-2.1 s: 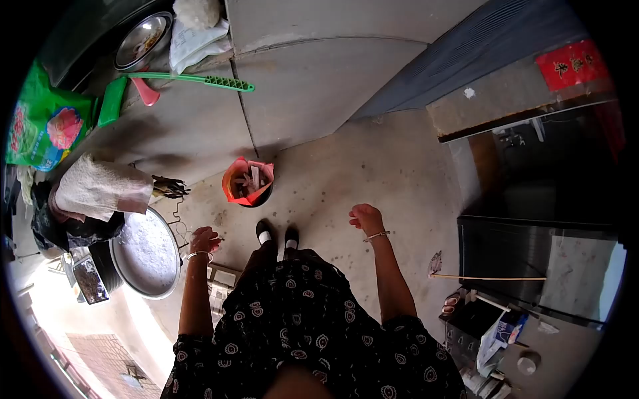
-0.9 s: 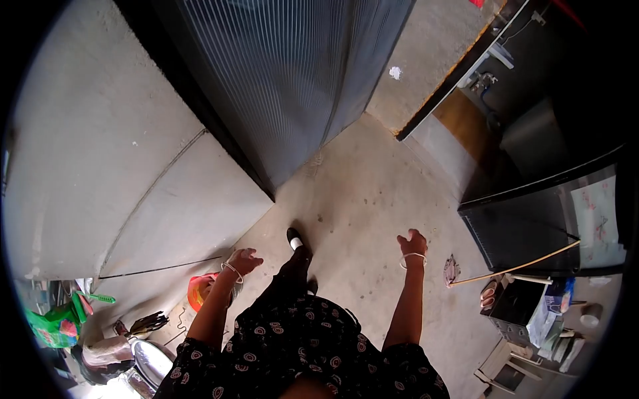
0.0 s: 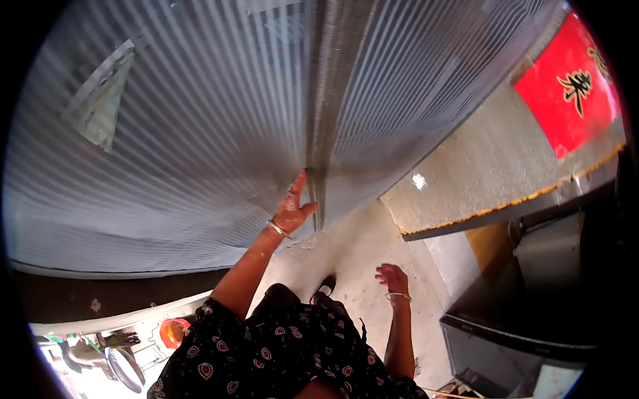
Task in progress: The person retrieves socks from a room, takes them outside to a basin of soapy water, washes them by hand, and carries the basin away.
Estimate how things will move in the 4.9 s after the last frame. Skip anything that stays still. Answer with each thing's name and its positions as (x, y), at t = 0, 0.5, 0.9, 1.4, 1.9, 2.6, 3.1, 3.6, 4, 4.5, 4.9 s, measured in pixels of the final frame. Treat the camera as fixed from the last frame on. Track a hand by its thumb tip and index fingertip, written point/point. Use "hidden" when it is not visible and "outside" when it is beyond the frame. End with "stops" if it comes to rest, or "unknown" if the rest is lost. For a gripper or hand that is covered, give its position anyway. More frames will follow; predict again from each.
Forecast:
stack of folded colorful bedding: hidden hidden (97, 207) (97, 207) (97, 207) (97, 207) (97, 207) (97, 207) (95, 212) (91, 205) (79, 201)
gray striped mesh curtain panel: (180, 140) (139, 145) (133, 182) (160, 208) (156, 222) (156, 222) hidden hidden hidden hidden hidden
gray striped mesh curtain panel: (429, 90) (420, 72) (382, 157) hidden hidden hidden hidden hidden hidden hidden hidden
left hand: (313, 207)/(303, 174) (232, 134)/(207, 122) (192, 139)/(166, 146) (195, 151)/(198, 157) (159, 149)/(164, 155) (136, 178)/(141, 182) (124, 204)/(128, 206) (125, 219)/(129, 219) (115, 224)/(117, 224) (89, 207)/(88, 211) (73, 194)/(73, 199)
right hand: (380, 268)/(378, 266) (317, 124)/(328, 104) (357, 102)/(363, 101) (278, 68)/(278, 73) (227, 85)/(230, 89) (160, 108)/(162, 110) (133, 135)/(135, 137) (119, 154)/(122, 155) (122, 167)/(126, 168) (120, 203)/(119, 207) (87, 200)/(88, 204)

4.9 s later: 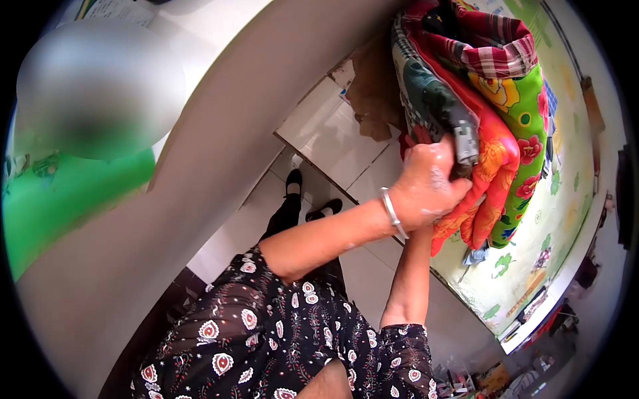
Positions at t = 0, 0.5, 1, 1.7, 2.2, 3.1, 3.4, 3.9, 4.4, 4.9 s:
beige socks: (373, 124) (377, 123) (361, 124) (325, 158) (315, 169) (310, 177) (321, 177) (312, 202) (303, 226) (244, 292)
stack of folded colorful bedding: (479, 130) (488, 128) (494, 122) (496, 110) (494, 111) (485, 102) (491, 99) (437, 137) stops
left hand: (458, 177)/(459, 154) (368, 133)/(371, 115) (350, 131)/(351, 126) (318, 165)/(315, 156) (308, 176)/(306, 169) (304, 183)/(302, 176) (313, 184)/(310, 175) (318, 208)/(320, 199) (294, 228)/(297, 218) (242, 295)/(245, 278)
right hand: (406, 166)/(410, 149) (451, 147)/(452, 132) (485, 137)/(469, 121) (516, 137)/(488, 121) (527, 135)/(501, 120) (520, 134)/(494, 122) (514, 136)/(489, 123) (314, 186)/(311, 175) (349, 239)/(341, 226) (264, 276)/(261, 248)

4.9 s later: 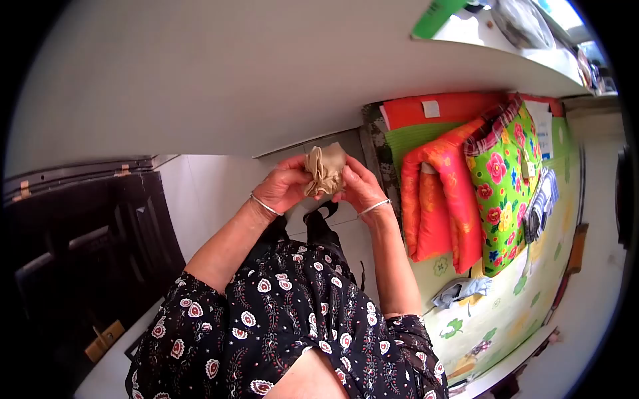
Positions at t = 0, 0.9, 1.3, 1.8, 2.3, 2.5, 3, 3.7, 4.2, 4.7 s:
beige socks: (324, 170) (144, 196) (106, 196) (91, 170) (81, 134) (83, 116) (82, 50) hidden hidden hidden
gray striped mesh curtain panel: hidden (95, 142) (95, 142) (95, 142) (58, 74) (63, 67) hidden hidden hidden hidden
left hand: (310, 176)/(326, 162) (133, 206)/(140, 195) (100, 202)/(104, 194) (86, 187)/(86, 186) (68, 128)/(67, 122) (71, 105)/(69, 104) (66, 37)/(69, 30) unknown
right hand: (346, 171)/(337, 157) (143, 185)/(145, 188) (103, 190)/(106, 186) (87, 157)/(89, 157) (80, 134)/(82, 130) (82, 115)/(84, 113) (82, 46)/(84, 44) unknown

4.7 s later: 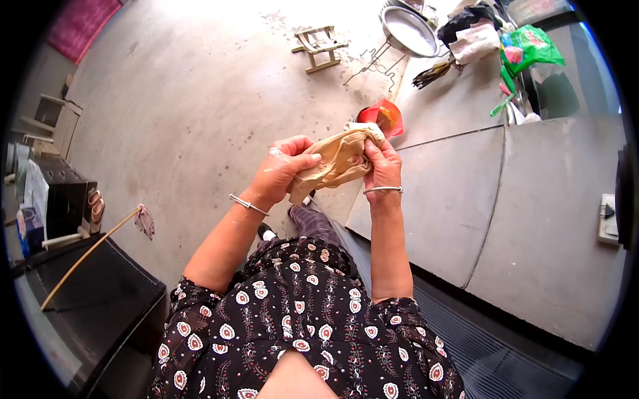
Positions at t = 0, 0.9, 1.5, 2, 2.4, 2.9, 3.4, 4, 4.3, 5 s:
beige socks: (337, 160) (416, 46) (421, 26) (398, 44) (390, 39) (392, 36) (387, 42) (401, 33) stops
left hand: (316, 155)/(318, 151) (335, 30)/(336, 32) (383, 4)/(384, 7) (401, 7)/(400, 12) (403, 17)/(395, 25) (397, 24)/(399, 30) (394, 32)/(392, 36) (407, 19)/(410, 24) (409, 20)/(411, 25) (411, 23)/(409, 24)
right hand: (363, 138)/(358, 127) (431, 33)/(432, 27) (434, 16)/(434, 13) (416, 41)/(421, 48) (397, 36)/(399, 36) (404, 25)/(403, 25) (395, 32)/(397, 33) (409, 21)/(411, 21) (411, 21)/(413, 22) (415, 34)/(420, 36)

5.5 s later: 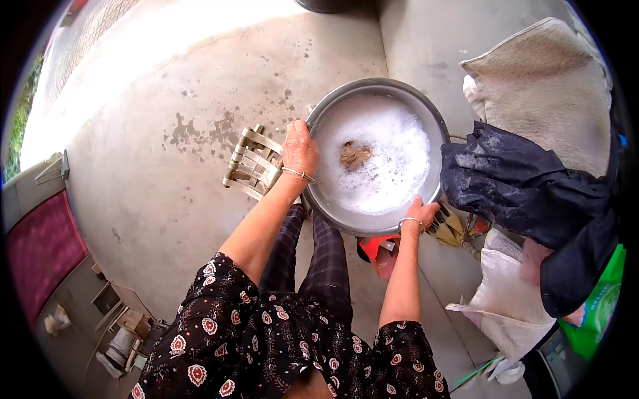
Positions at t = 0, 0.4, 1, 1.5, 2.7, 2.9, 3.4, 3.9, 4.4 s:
round metal basin: (375, 158) (375, 157) (367, 161) (232, 173) (202, 148) (205, 142) (212, 131) (221, 133) (224, 138)
left hand: (308, 140)/(303, 127) (307, 136)/(303, 126) (275, 143)/(270, 136) (149, 168)/(140, 170) (165, 165)/(163, 166) (170, 160)/(169, 161) (180, 151)/(179, 152) (192, 154)/(190, 158) (233, 176)/(232, 167)
right hand: (418, 197)/(429, 207) (420, 196)/(433, 205) (433, 205)/(440, 212) (309, 215)/(323, 228) (226, 133)/(233, 133) (226, 124)/(233, 124) (231, 116)/(238, 113) (239, 119)/(245, 115) (260, 131)/(267, 134)

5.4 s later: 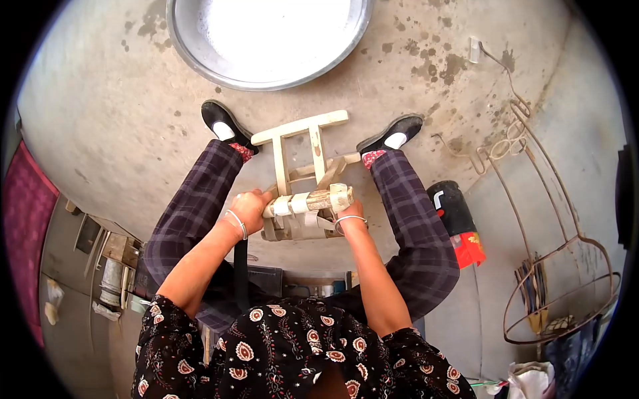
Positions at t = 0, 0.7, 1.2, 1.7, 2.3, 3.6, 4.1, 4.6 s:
beige socks: hidden hidden hidden hidden hidden (282, 68) (263, 90) (283, 92)
round metal basin: (270, 15) (270, 15) (270, 15) (271, 2) (279, 33) (271, 40) stops
left hand: (259, 213)/(269, 201) (278, 213)/(282, 208) (301, 105)/(307, 85) (288, 87)/(292, 80) (299, 126)/(301, 118) (271, 75)/(280, 66) (243, 64)/(265, 54) (251, 90)/(266, 73)
right hand: (330, 194)/(332, 199) (355, 188)/(354, 189) (353, 144)/(354, 145) (346, 130)/(348, 128) (329, 140)/(331, 136) (280, 38)/(277, 45) (241, 91)/(245, 81) (289, 51)/(267, 56)

